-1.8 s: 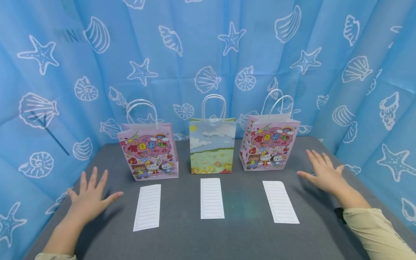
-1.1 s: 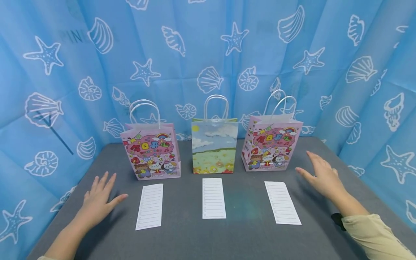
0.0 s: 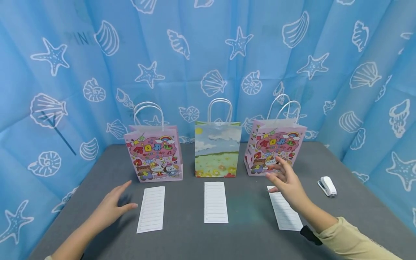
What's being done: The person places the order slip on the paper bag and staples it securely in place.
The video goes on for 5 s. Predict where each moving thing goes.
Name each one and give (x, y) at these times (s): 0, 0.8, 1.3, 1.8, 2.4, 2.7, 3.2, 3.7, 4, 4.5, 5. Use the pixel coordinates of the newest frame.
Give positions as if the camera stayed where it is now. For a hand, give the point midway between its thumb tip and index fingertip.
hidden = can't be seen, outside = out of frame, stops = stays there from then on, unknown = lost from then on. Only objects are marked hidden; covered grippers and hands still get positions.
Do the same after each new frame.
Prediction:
left hand: (139, 193) (141, 191) (146, 194) (146, 194) (146, 195) (146, 195) (147, 196) stops
right hand: (276, 164) (245, 169) (229, 178) (212, 184) (197, 188) (190, 190) (181, 190) (171, 193) (166, 194) stops

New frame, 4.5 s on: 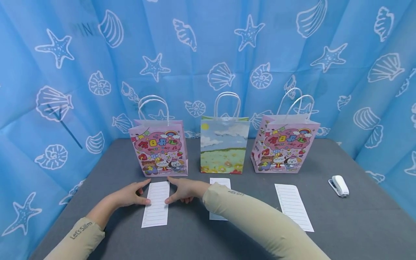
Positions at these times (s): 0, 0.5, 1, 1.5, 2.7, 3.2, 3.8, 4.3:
white lined order slip: (156, 204) (156, 205) (156, 204) (156, 204) (162, 174) (160, 162) (159, 156) (158, 148)
left hand: (155, 191) (154, 192) (155, 193) (159, 194) (157, 165) (153, 149) (150, 140) (143, 126)
right hand: (170, 190) (170, 191) (170, 193) (169, 194) (172, 156) (172, 145) (170, 137) (167, 131)

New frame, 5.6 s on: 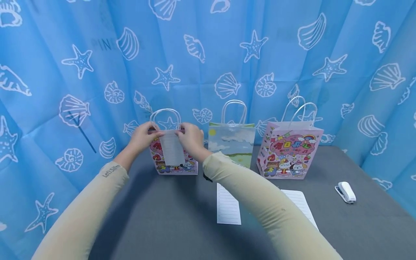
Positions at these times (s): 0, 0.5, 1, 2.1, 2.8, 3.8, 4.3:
right hand: (180, 133) (185, 127) (185, 127) (200, 121) (243, 119) (298, 123) (320, 126)

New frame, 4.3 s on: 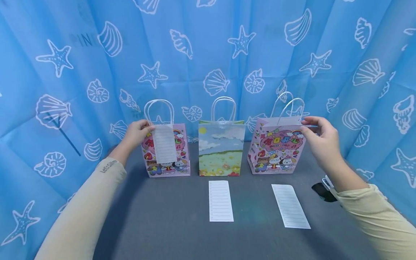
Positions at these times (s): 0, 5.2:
white stapler: (328, 183) (317, 166)
right hand: (308, 122) (319, 163)

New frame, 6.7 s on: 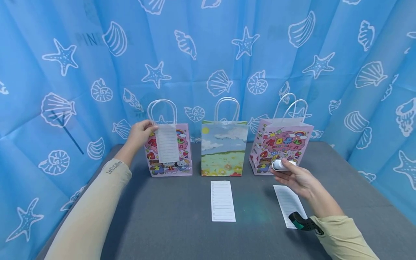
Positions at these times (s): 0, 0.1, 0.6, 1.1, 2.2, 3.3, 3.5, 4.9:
white stapler: (283, 165) (282, 165) (274, 164) (266, 159) (255, 157) (231, 150) (227, 148) (192, 132)
right hand: (283, 159) (282, 159) (275, 158) (269, 152) (257, 150) (232, 146) (228, 143) (191, 133)

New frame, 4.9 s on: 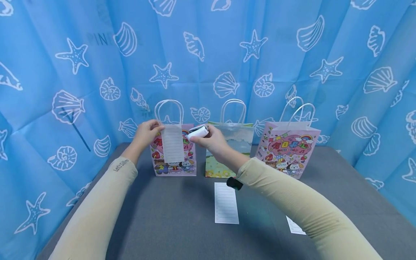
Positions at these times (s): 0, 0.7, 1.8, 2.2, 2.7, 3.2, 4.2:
white stapler: (198, 132) (186, 127) (171, 117) (169, 121) stops
right hand: (197, 134) (184, 127) (170, 121) (168, 124) (170, 124) (171, 125) (171, 128)

